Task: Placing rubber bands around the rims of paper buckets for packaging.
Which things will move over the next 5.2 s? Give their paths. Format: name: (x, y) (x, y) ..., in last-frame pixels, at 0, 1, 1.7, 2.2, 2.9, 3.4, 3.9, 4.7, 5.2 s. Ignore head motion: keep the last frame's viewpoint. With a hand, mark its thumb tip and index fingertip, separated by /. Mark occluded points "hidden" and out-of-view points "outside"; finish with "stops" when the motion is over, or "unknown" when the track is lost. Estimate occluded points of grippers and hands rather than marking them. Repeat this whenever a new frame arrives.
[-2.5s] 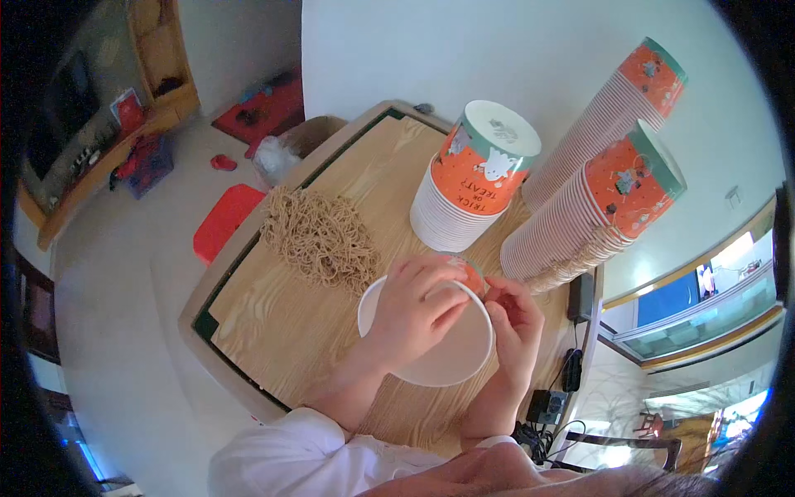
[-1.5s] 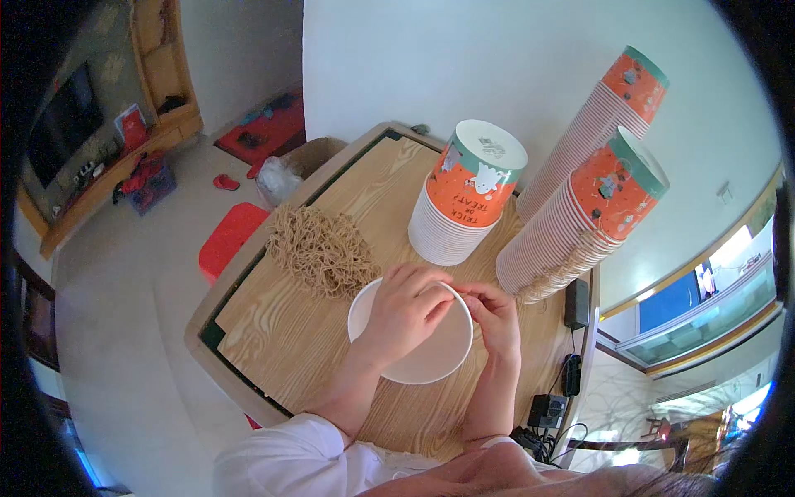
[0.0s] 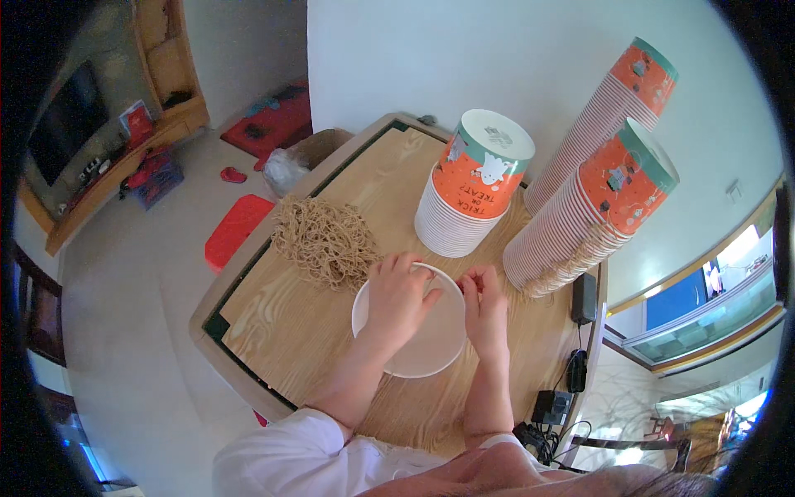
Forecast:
orange Halloween paper bucket: (412, 322) (428, 370) (433, 365) (435, 367) (436, 363) (440, 363) (435, 363) (439, 354) (440, 356)
piece of tan twine: hidden (428, 363) (441, 355) (445, 350) (428, 350) (434, 352) (433, 350) (446, 340) (443, 343)
left hand: (436, 290)/(431, 277) (426, 308)/(425, 308) (438, 318)/(446, 314) (446, 315)/(456, 315) (427, 304)/(434, 301) (441, 312)/(449, 303) (449, 313)/(447, 311) (453, 293)/(462, 291) (456, 296)/(459, 292)
right hand: (466, 279)/(468, 277) (452, 298)/(448, 292) (457, 303)/(459, 296) (457, 301)/(460, 296) (457, 297)/(460, 296) (462, 291)/(462, 293) (459, 300)/(460, 298) (468, 292)/(470, 293) (464, 290)/(468, 292)

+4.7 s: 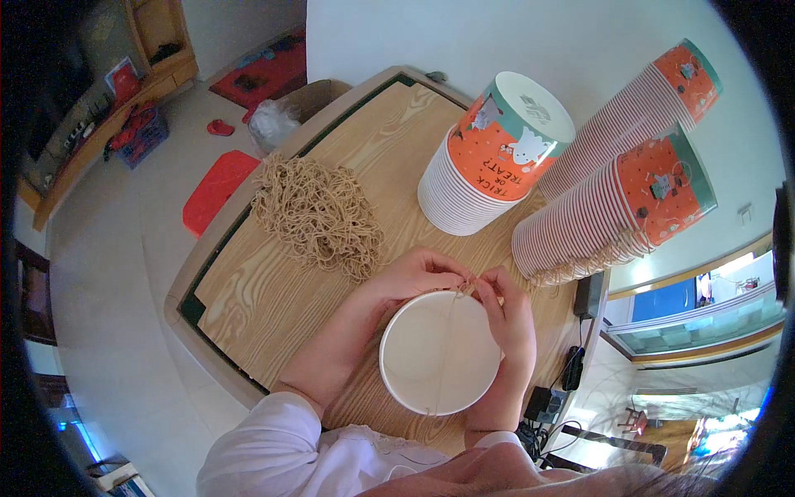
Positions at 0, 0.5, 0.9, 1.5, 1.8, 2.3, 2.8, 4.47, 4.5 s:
piece of tan twine: (448, 335) (445, 339) (441, 342) (445, 344) (445, 342) (444, 344) (455, 349) (451, 356) (450, 355)
left hand: (460, 282)/(470, 280) (464, 287)/(467, 281) (461, 289)/(460, 284) (447, 289)/(451, 283) (434, 277)/(438, 273) (435, 267)/(438, 265) (447, 295)/(462, 283) (453, 307)/(455, 302) (453, 307)/(454, 302)
right hand: (478, 283)/(479, 284) (474, 281)/(477, 283) (473, 281)/(475, 284) (461, 297)/(461, 292) (461, 302)/(463, 297) (448, 316)/(445, 298) (474, 291)/(474, 281) (476, 296)/(480, 283) (477, 297)/(481, 281)

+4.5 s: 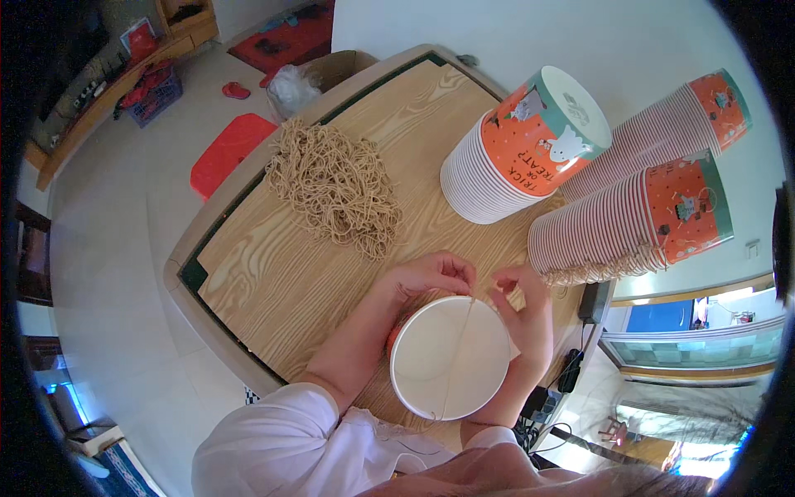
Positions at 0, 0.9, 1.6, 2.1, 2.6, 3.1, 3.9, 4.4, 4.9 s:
orange Halloween paper bucket: (448, 357) (448, 361) (447, 363) (447, 364) (446, 365) (442, 366) (438, 378) (444, 381) (447, 378)
piece of tan twine: (458, 345) (458, 347) (467, 348) (461, 349) (460, 349) (445, 358) (489, 359) stops
left hand: (466, 297)/(468, 292) (471, 288)/(477, 290) (466, 296)/(470, 295) (468, 296)/(472, 293) (468, 294)/(468, 291) (462, 299)/(462, 295) (458, 332)/(477, 310) (468, 318)/(468, 310) (481, 318)/(479, 304)
right hand: (493, 289)/(500, 274) (481, 297)/(478, 276) (483, 298)/(487, 286) (482, 307)/(484, 297) (479, 305)/(484, 293) (458, 343)/(465, 333) (497, 325)/(504, 315) (492, 321)/(499, 311) (492, 316)/(498, 307)

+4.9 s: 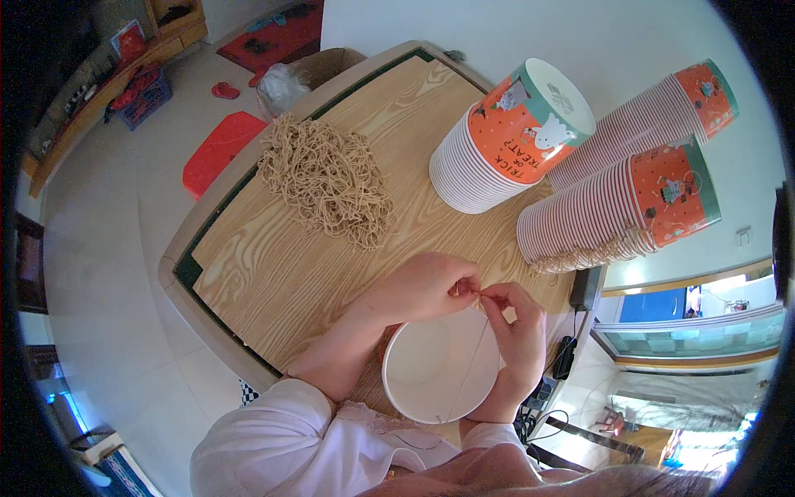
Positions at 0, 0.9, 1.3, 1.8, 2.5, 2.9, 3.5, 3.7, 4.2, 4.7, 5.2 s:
orange Halloween paper bucket: (441, 362) (440, 362) (439, 371) (405, 334) (695, 206) (725, 152) (688, 201) (678, 190) stops
orange Halloween paper bucket: (532, 122) (532, 122) (532, 122) (532, 122) (532, 122) (532, 122) (532, 122) (532, 122) (529, 121) (628, 57) (419, 313)
piece of tan twine: (478, 344) (481, 343) (482, 354) (432, 384) hidden hidden hidden hidden hidden hidden hidden
left hand: (472, 303)/(470, 290) (452, 301)/(449, 298) (435, 321)/(438, 310) (355, 292)/(355, 278) (620, 256)/(640, 158) (690, 166)/(693, 114) (625, 220)/(647, 184) (519, 216)/(539, 199) (477, 211)/(492, 189) (478, 208)/(488, 192) (353, 237)/(394, 227)
right hand: (483, 301)/(488, 292) (491, 310)/(496, 306) (492, 314)/(497, 310) (473, 315)/(471, 295) (683, 275)/(708, 235) (724, 209)/(743, 195) (672, 253)/(698, 243) (660, 242)/(675, 229) (560, 131)/(566, 121) (696, 129)/(699, 113) (482, 284)/(466, 273)

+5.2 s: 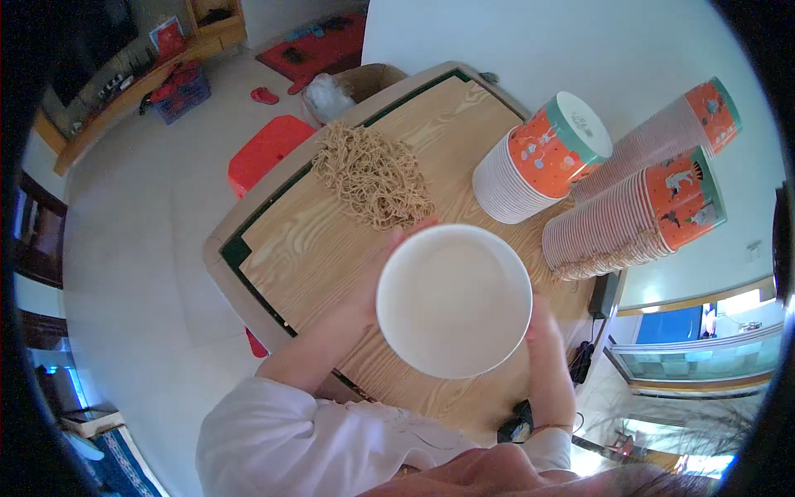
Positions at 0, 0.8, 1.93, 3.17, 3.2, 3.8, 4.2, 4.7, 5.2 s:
orange Halloween paper bucket: (453, 301) (463, 293) (463, 293) (463, 293) (463, 293) (463, 293) (463, 293) (463, 293) (459, 269)
piece of tan twine: hidden hidden (256, 314) (426, 253) (427, 253) (418, 251) (418, 251) (412, 252) (446, 226)
left hand: (399, 228)/(435, 222) (392, 150)/(385, 142) (187, 417)/(187, 404) (516, 280)/(519, 268) (515, 280)/(518, 268) (514, 270)/(515, 257) (510, 265)/(512, 256) (511, 262)/(509, 253) (498, 245)/(498, 237)
right hand: (509, 279)/(494, 269) (525, 257)/(537, 234) (385, 216)/(375, 201) (536, 266)/(526, 280) (536, 265)/(527, 278) (522, 268)/(518, 271) (523, 263)/(523, 262) (521, 259)/(516, 266) (509, 252)/(511, 242)

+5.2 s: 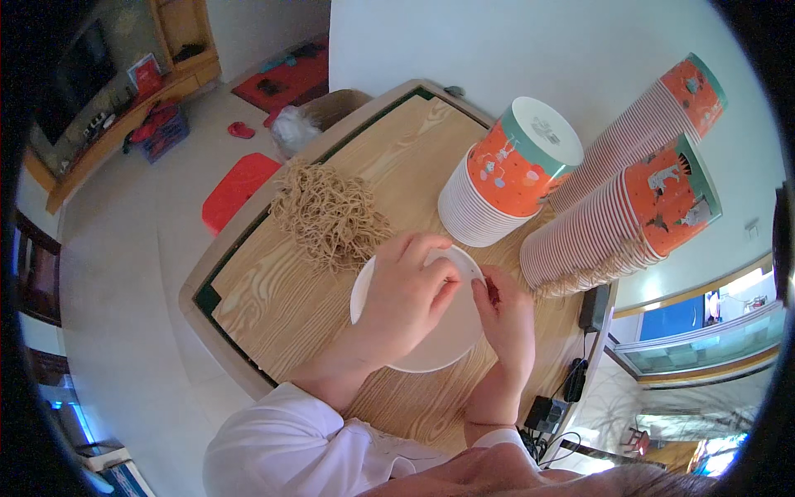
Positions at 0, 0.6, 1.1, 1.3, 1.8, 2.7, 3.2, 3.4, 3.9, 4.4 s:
orange Halloween paper bucket: (419, 308) (414, 274) (415, 274) (415, 274) (415, 273) (412, 285) (409, 277) (402, 251) (400, 257) (421, 243)
piece of tan twine: (395, 269) (435, 231) (437, 232) (437, 232) (439, 231) (423, 231) (428, 225) (436, 216) (434, 216) (437, 223)
left hand: (453, 284)/(450, 276) (475, 284)/(469, 279) (477, 284)/(470, 278) (473, 284)/(472, 274) (475, 280)/(478, 269) (471, 275)/(468, 266) (469, 275)/(469, 250) (457, 268)/(468, 234) (454, 266)/(458, 251) (451, 268)/(450, 262)
right hand: (474, 285)/(477, 273) (480, 287)/(487, 262) (482, 286)/(489, 260) (481, 285)/(489, 258) (482, 284)/(489, 256) (485, 286)/(485, 264) (487, 274)/(490, 268) (482, 275)/(482, 263) (465, 283)/(472, 254) (474, 275)/(480, 255)

